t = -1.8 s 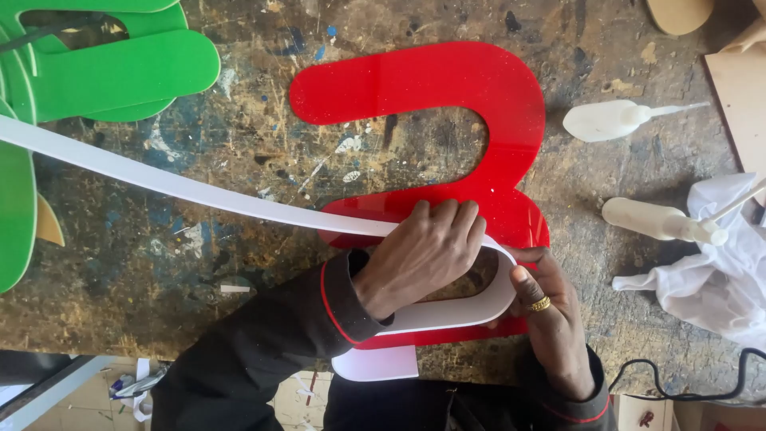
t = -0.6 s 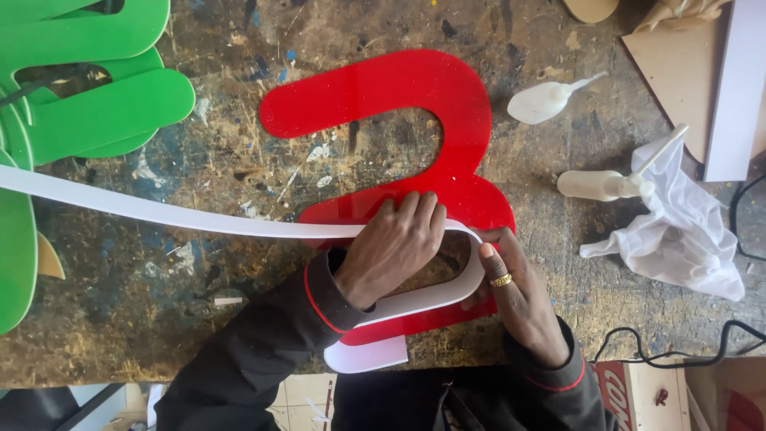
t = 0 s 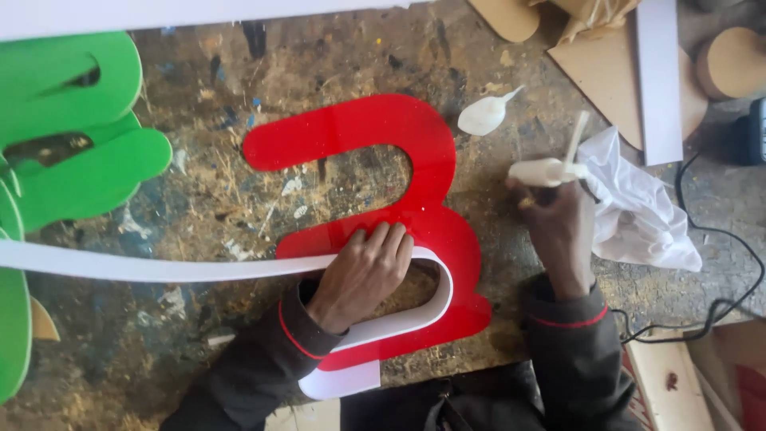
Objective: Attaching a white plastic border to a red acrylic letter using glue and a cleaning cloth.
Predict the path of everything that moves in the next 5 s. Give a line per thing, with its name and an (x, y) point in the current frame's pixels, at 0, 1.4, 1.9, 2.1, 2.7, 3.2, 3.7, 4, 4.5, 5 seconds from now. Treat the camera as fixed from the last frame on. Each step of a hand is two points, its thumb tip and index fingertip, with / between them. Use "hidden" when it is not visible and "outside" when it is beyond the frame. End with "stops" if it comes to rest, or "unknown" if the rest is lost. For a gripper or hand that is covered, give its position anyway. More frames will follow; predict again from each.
long white plastic border strip: (281, 266) (293, 262) (304, 256) (301, 256) (303, 256) (305, 254) (308, 252) (307, 254) (303, 250) (293, 266)
white squeeze glue bottle: (483, 115) (460, 183) (495, 185) (481, 194) (472, 197) (473, 198) (482, 197) (488, 196) (499, 187) (486, 151)
spray bottle with long nozzle: (546, 172) (574, 107) stops
right hand: (493, 174)/(527, 175) (459, 192)/(449, 164) (477, 191)/(467, 188) (462, 201)/(457, 196) (453, 208)/(450, 201) (454, 207)/(450, 202) (462, 207)/(458, 200) (469, 204)/(464, 199) (486, 187)/(476, 183) (467, 162)/(500, 136)

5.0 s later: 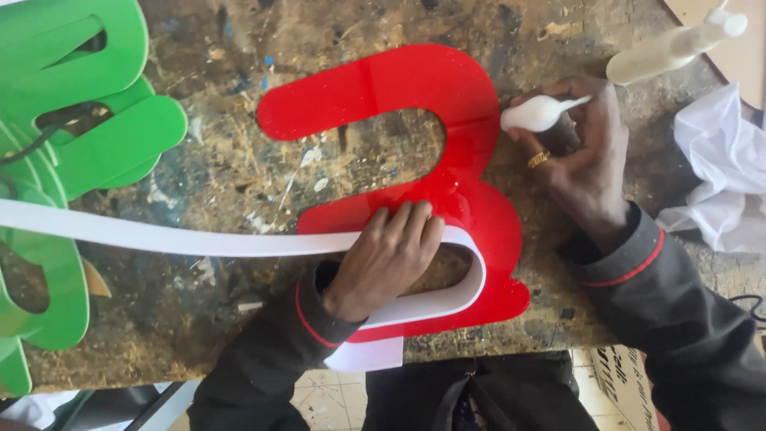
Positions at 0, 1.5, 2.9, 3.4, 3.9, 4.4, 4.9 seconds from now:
long white plastic border strip: (305, 244) (298, 240) (293, 262) (283, 260) (290, 260) (291, 248) (297, 248)
white squeeze glue bottle: (534, 114) (548, 103) (548, 103) (548, 103) (468, 135) (450, 152) (441, 168)
left hand: (429, 219)/(419, 236) (420, 226)/(422, 220) (380, 226)/(378, 243) (377, 229)/(374, 248) (384, 227)/(380, 245) stops
right hand: (509, 127)/(554, 94) (477, 243)/(475, 245) (490, 249)/(485, 255) (524, 180)/(566, 154) (476, 142)/(465, 117) (420, 158)/(431, 154) (410, 178)/(417, 169)

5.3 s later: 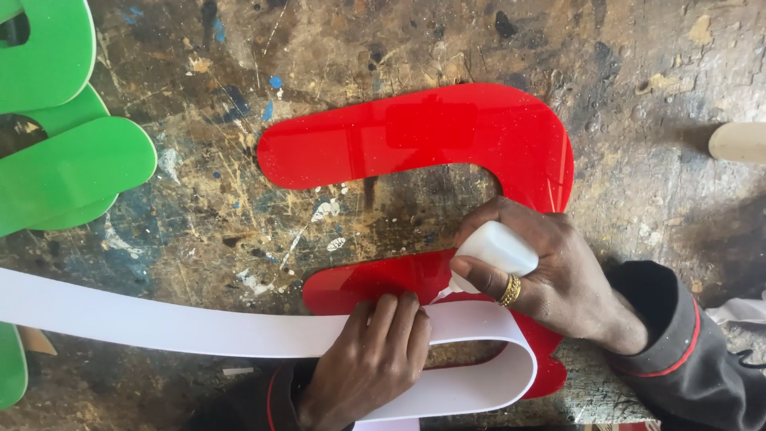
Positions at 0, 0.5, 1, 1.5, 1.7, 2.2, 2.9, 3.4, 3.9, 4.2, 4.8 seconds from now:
long white plastic border strip: (305, 335) (301, 335) (301, 337) (289, 345) (287, 341) (284, 350) (289, 342) (287, 340) (292, 340) (293, 340) (287, 343)
white squeeze glue bottle: (493, 255) (505, 251) (538, 245) (594, 175) (642, 144) (669, 137) stops
white cleaning cloth: (744, 323) (744, 323) (744, 323) (744, 323) (744, 323) outside (549, 288) (562, 331) (458, 242) (538, 207) (613, 209)
left hand: (414, 314)/(405, 320) (404, 311)/(406, 314) (406, 311)/(403, 313) (405, 311)/(396, 326) (407, 313)/(395, 324) (403, 313)/(390, 337) (408, 314)/(396, 320) (406, 312)/(396, 315) (410, 310)/(399, 323) (409, 312)/(399, 324) (404, 311)/(393, 328)
right hand: (458, 267)/(463, 249) (467, 261)/(473, 244) (497, 250)/(501, 248) (602, 194)/(645, 146) (615, 161)/(699, 109) (754, 310)/outside (546, 309)/(540, 317) (548, 374)/(552, 353) (450, 268)/(456, 246) (571, 277)/(577, 276) (556, 265)/(594, 247)

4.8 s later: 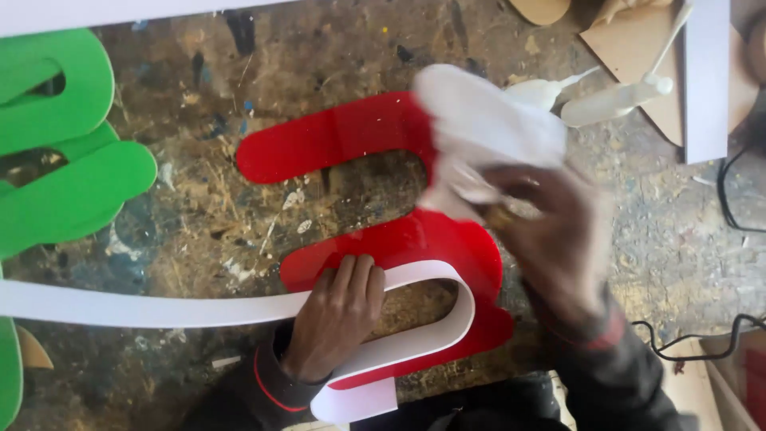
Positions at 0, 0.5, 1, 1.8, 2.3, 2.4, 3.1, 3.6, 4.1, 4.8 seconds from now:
spray bottle with long nozzle: (613, 103) (613, 103) (613, 103) (613, 103) (600, 92) (619, 137) (508, 342) (520, 301) (584, 202) (619, 178)
white cleaning cloth: (481, 134) (524, 240) (520, 324) (634, 242) (663, 223) stops
left hand: (371, 270)/(365, 288) (375, 275)/(369, 284) (374, 270)/(365, 269) (373, 271)/(363, 273) (374, 271)/(364, 273) (374, 271)/(363, 267) (369, 272)/(361, 278) (372, 273)/(363, 282) stops
right hand: (469, 195)/(489, 174) (485, 278)/(505, 228) (518, 407)/(529, 386) (595, 280)/(629, 285) (586, 111)/(615, 94) (602, 151)/(633, 136) (507, 333)/(510, 364) (516, 277)/(513, 327) (577, 220)/(565, 205) (503, 332)/(523, 291)

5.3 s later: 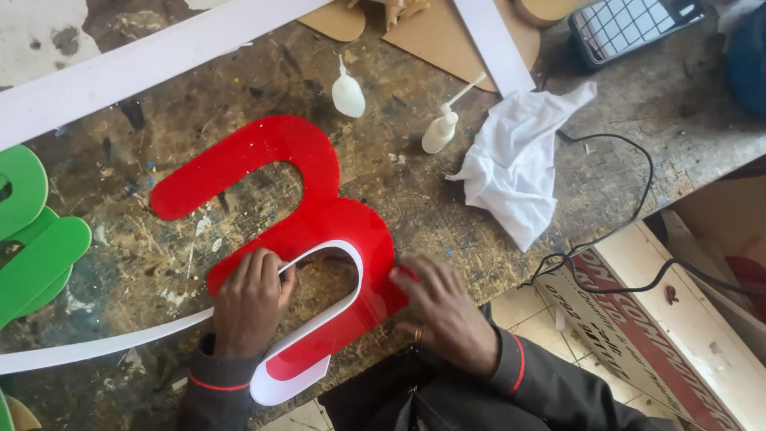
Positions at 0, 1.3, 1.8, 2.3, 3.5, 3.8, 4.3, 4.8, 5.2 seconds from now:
red acrylic letter m: (302, 224) (345, 225) (337, 230) stops
long white plastic border strip: (200, 317) (212, 256) (217, 256) (204, 260) stops
white squeeze glue bottle: (348, 95) (348, 95) (348, 95) (348, 95) (348, 95) (348, 95) (348, 95) (337, 123) (333, 174)
left hand: (286, 265)/(278, 272) (302, 238)/(308, 235) (310, 248)/(310, 239) (291, 242)/(297, 240) (264, 237)/(262, 247) (264, 237)/(259, 253) (261, 242)/(264, 246) (270, 250)/(273, 242) (267, 250)/(270, 242)
right hand: (393, 329)/(392, 272) (378, 344)/(393, 339) (343, 264)/(341, 242) (332, 259)/(341, 254) (356, 256)/(346, 257) (327, 256)/(345, 257) (332, 143)/(341, 128) (326, 136)/(337, 123) (318, 189)/(321, 174)

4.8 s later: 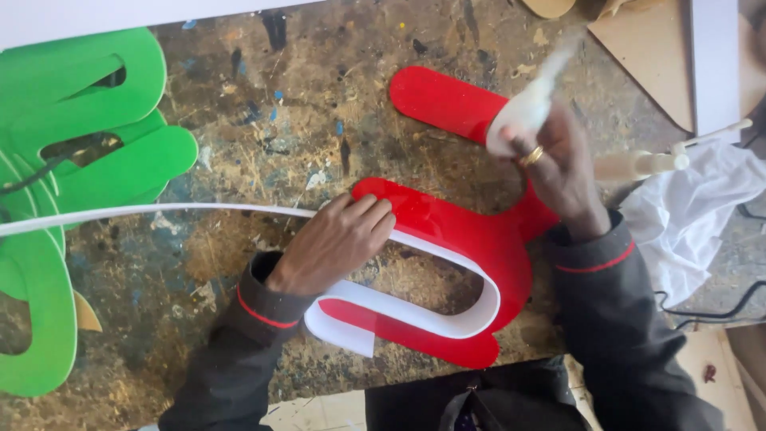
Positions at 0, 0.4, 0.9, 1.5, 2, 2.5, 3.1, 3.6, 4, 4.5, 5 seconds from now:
long white plastic border strip: (305, 213) (313, 217) (320, 210) (319, 212) (314, 214) (296, 213) (288, 216) (295, 200) (293, 208) stops
white squeeze glue bottle: (519, 120) (495, 178) (478, 195) (515, 162) (517, 118) (511, 117) stops
white cleaning cloth: (676, 215) (676, 215) (676, 215) (676, 215) (676, 215) (674, 219) (442, 206) (429, 193) (432, 149) (363, 133) (391, 196)
right hand: (502, 132)/(512, 119) (476, 190)/(475, 171) (459, 204)/(457, 187) (509, 181)/(517, 153) (502, 131)/(514, 105) (647, 268)/(648, 249) (475, 228)/(450, 191) (447, 215)/(454, 211) (448, 199)/(455, 159) (396, 153)/(396, 132) (413, 230)/(413, 211)

